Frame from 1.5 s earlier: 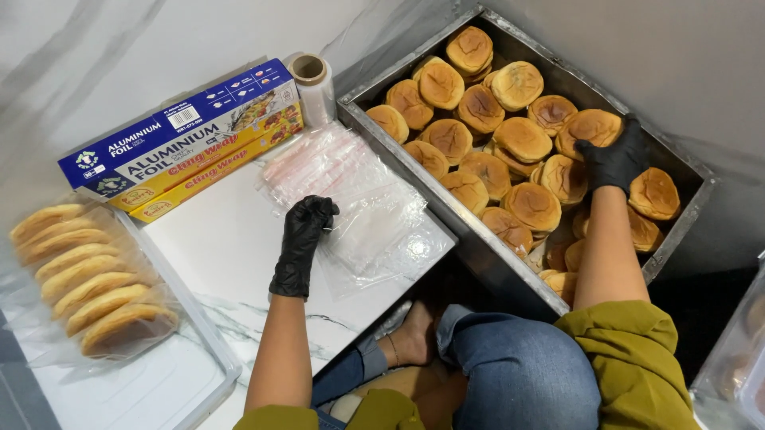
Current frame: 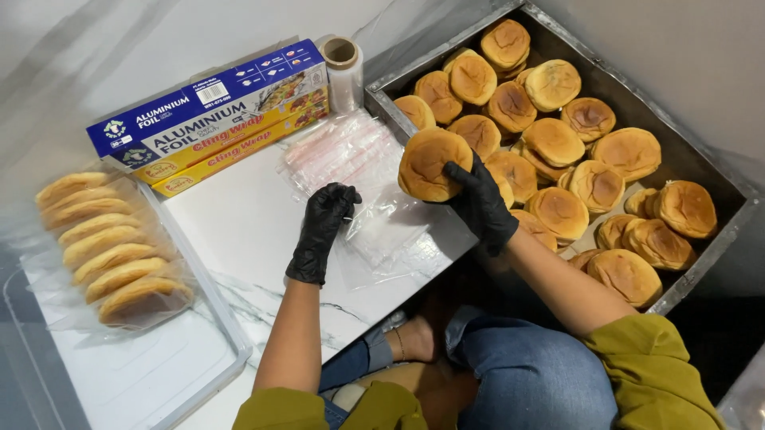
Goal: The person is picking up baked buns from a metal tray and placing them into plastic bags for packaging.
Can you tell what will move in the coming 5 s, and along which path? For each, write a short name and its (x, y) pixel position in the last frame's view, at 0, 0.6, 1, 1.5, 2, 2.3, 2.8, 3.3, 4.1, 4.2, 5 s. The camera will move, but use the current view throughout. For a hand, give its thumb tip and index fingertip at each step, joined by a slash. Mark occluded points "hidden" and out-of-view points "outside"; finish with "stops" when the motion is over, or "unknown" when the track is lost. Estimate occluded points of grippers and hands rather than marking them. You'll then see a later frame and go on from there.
round golden bun: (435, 165) (416, 183) (414, 183) (412, 186) (408, 189) (396, 198) (400, 198) (403, 196) (401, 206) (396, 200) (395, 199)
clear plastic bag: (392, 235) (378, 250) stops
left hand: (353, 189)/(351, 193) (350, 186)/(356, 175) (347, 191)/(361, 176) (350, 199)/(366, 178) (385, 211)/(381, 193) (418, 226)/(390, 198) (410, 217)/(390, 207) (401, 211)/(388, 198) (407, 210)/(405, 204) (399, 207)/(393, 201) (394, 205)/(388, 204)
right hand: (438, 162)/(446, 134) (430, 182)/(431, 153) (436, 174)/(432, 154) (414, 196)/(421, 157) (413, 184)/(415, 158) (410, 182)/(408, 168) (413, 174)/(409, 172) (420, 174)/(413, 172) (409, 213)/(414, 180) (426, 193)/(439, 152) (400, 213)/(411, 163)

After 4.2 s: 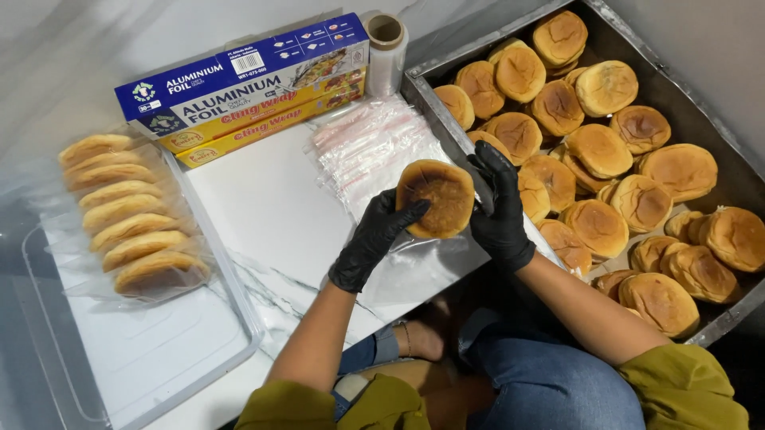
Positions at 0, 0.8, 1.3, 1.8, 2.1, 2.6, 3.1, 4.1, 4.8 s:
round golden bun: (435, 199) (433, 199) (433, 200) (432, 196) (431, 195) (433, 192) (432, 193) (429, 206) (487, 162)
clear plastic bag: (415, 264) (415, 264) (415, 264) (415, 264) (415, 264) (415, 264) (415, 264) (415, 264) (437, 246)
left hand: (432, 206)/(426, 198) (427, 203)/(420, 200) (435, 205)/(433, 185) (426, 206)/(422, 188) (427, 202)/(421, 188) (435, 213)/(427, 198) (421, 206)/(409, 186) (424, 195)/(420, 187) (409, 214)/(407, 200)
right hand: (462, 193)/(484, 152) (433, 212)/(451, 160) (446, 190)/(452, 154) (440, 215)/(460, 156) (435, 208)/(451, 156) (434, 210)/(456, 154) (434, 217)/(454, 173) (436, 206)/(454, 151) (482, 173)/(483, 145)

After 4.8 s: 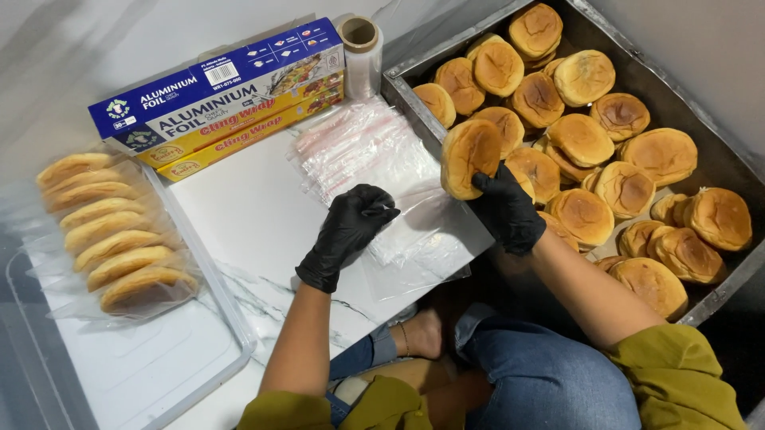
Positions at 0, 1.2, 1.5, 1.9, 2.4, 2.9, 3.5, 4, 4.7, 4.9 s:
round golden bun: (471, 159) (440, 179) (437, 181) (437, 186) (439, 187) (433, 197) (425, 215) (423, 218) (424, 209) (426, 204)
left hand: (397, 215)/(393, 202) (412, 226)/(412, 218) (420, 231)/(418, 217) (403, 205)/(401, 202) (396, 202)/(393, 199) (400, 199)/(396, 197) (398, 194)/(391, 197) (408, 200)/(390, 200) (408, 208)/(397, 189) (415, 221)/(414, 199)
right hand: (467, 170)/(466, 142) (466, 165)/(458, 138) (446, 191)/(451, 142) (436, 204)/(447, 146) (451, 176)/(449, 144) (435, 204)/(439, 153) (430, 225)/(420, 174) (428, 214)/(420, 176) (431, 203)/(428, 170) (433, 195)/(438, 157)

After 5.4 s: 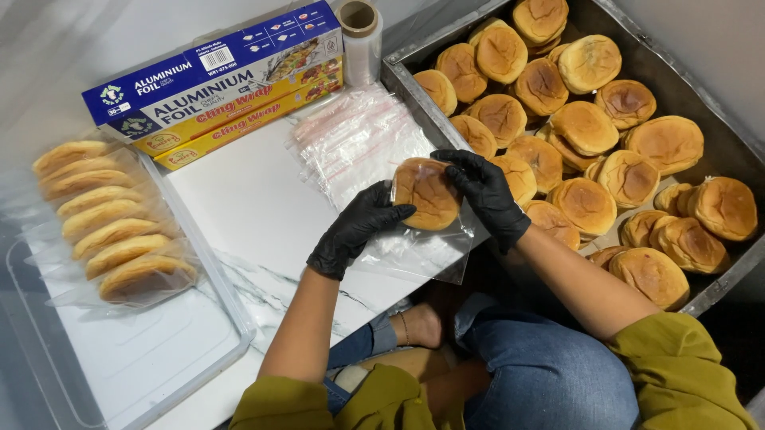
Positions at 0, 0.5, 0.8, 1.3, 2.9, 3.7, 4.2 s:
round golden bun: (427, 193) (422, 184) (427, 188) (429, 193) (426, 199) (409, 220) (401, 209)
clear plastic bag: (426, 221) (428, 214) (431, 214) (430, 214) (423, 216) (409, 205) (405, 191)
left hand: (427, 206)/(424, 189) (419, 202)/(414, 180) (420, 201)/(418, 181) (418, 203)/(418, 179) (400, 179)/(410, 170) (372, 171)/(394, 156) (352, 166)/(376, 146)
right hand: (441, 166)/(438, 151) (447, 159)/(457, 153) (456, 153)/(460, 152) (458, 154)/(462, 157) (444, 170)/(450, 159) (446, 172)/(451, 150) (430, 182)/(436, 175)

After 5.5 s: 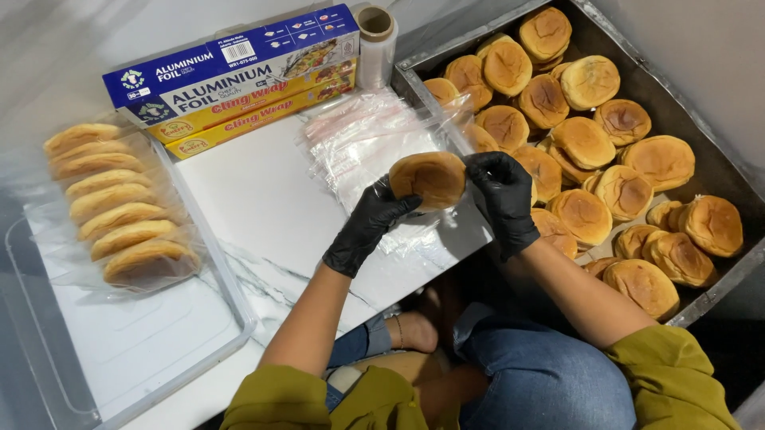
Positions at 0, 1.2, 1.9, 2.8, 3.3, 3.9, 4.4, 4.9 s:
round golden bun: (428, 180) (428, 182) (428, 186) (445, 169) (440, 175) (432, 188) (431, 178) (438, 167)
clear plastic bag: (424, 162) (431, 166) (431, 170) (454, 154) (448, 162) (436, 172) (437, 160) (448, 151)
left hand: (431, 194)/(421, 179) (414, 183)/(406, 150) (418, 185)/(408, 155) (414, 184)/(416, 178) (401, 178)/(401, 168) (398, 176)/(399, 172) (404, 181)/(396, 155) (392, 193)/(389, 181)
right hand: (468, 160)/(476, 157) (469, 162)/(481, 158) (462, 161)/(470, 148) (449, 165)/(469, 146) (442, 170)/(453, 149) (443, 175)/(454, 154) (435, 188)/(451, 157) (444, 176)/(462, 146)

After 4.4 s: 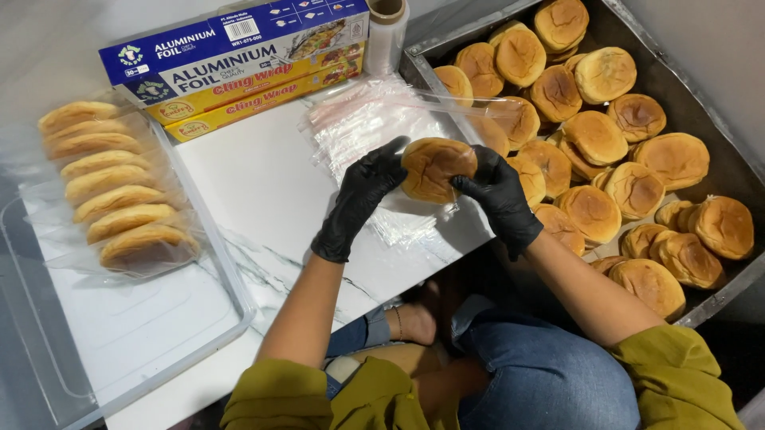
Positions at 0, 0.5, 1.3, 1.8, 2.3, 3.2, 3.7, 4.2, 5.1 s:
round golden bun: (439, 170) (446, 158) (444, 164) (420, 158) (413, 153) (427, 168) (429, 172) stops
clear plastic bag: (446, 152) (458, 143) (453, 149) (425, 144) (417, 140) (430, 153) (435, 156) stops
left hand: (411, 172)/(403, 145) (397, 184)/(395, 171) (402, 181)/(401, 145) (415, 180)/(402, 157) (407, 174)/(394, 152) (420, 188)/(408, 160) (419, 192)/(409, 165) stops
right hand: (443, 180)/(460, 149) (452, 168)/(472, 137) (449, 171)/(465, 142) (427, 204)/(443, 153) (446, 192)/(460, 147) (466, 152)/(478, 140) (473, 150)/(485, 150) (476, 150)/(486, 148) (481, 149)/(490, 145)

